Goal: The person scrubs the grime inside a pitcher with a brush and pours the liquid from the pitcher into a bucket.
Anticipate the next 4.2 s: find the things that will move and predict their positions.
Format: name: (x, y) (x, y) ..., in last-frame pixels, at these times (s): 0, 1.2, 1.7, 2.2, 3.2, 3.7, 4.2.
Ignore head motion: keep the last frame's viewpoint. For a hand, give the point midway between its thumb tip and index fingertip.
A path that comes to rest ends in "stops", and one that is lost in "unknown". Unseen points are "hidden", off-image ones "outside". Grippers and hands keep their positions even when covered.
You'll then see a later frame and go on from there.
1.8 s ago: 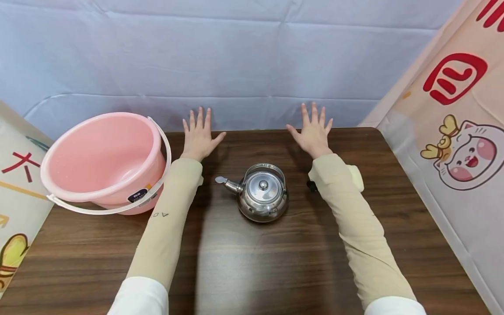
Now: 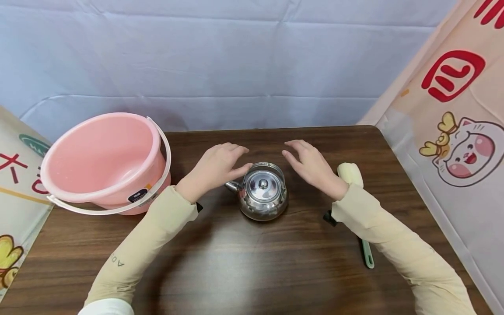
left hand: (254, 158) (268, 183) (271, 186) (271, 186) (272, 184) stops
right hand: (290, 147) (284, 165) (286, 167) stops

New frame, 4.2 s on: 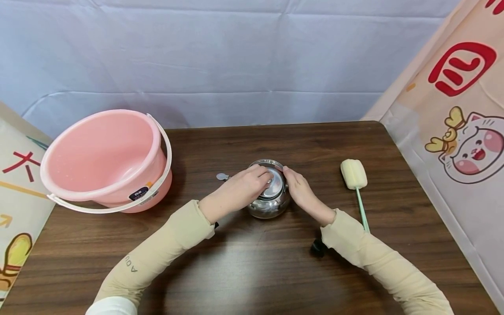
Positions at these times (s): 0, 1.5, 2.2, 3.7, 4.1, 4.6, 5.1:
round steel teapot lid: (269, 182) (248, 173) (230, 165) (208, 161) (208, 159) (211, 160) (216, 164)
left hand: (276, 180) (253, 171) (234, 162) (213, 157) (214, 156) (216, 156) (221, 162)

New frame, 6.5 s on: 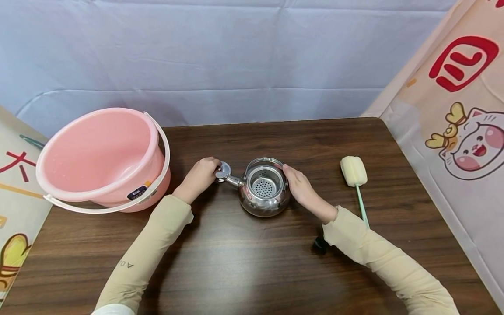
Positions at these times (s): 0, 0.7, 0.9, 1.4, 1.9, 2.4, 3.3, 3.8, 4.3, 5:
left hand: (223, 169) (222, 163) (222, 161) (228, 158) (239, 166) (255, 175) (271, 194) (272, 198) (271, 203) (271, 205)

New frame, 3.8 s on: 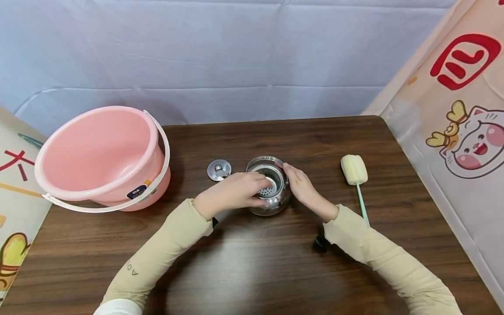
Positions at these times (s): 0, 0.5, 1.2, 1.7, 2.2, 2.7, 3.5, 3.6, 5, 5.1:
perforated steel strainer cup: (267, 182) (267, 181) (267, 182) (267, 181) (267, 181) (267, 180) (267, 178) (267, 178) (255, 155) (253, 153)
left hand: (273, 197) (271, 201) (272, 204) (272, 202) (268, 198) (267, 197) (266, 194) (266, 193) (253, 170) (251, 169)

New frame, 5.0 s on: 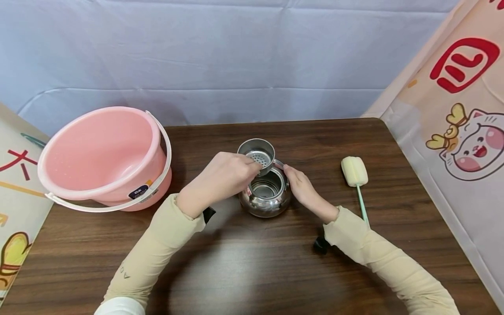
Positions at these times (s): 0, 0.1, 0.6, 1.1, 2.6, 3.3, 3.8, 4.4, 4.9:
perforated steel strainer cup: (257, 156) (255, 154) (242, 146) (229, 146) (206, 150) (200, 154) (196, 156) (194, 159) (193, 162)
left hand: (255, 171) (253, 170) (243, 163) (230, 162) (210, 164) (207, 167) (205, 169) stops

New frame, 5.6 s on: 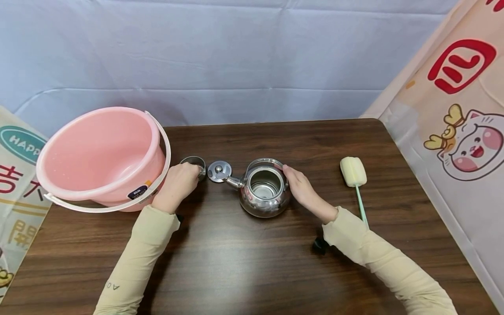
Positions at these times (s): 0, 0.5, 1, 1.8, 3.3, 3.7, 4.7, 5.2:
right hand: (285, 165) (286, 165) (286, 165) (286, 166) (285, 165) (288, 165) (311, 174) (328, 183)

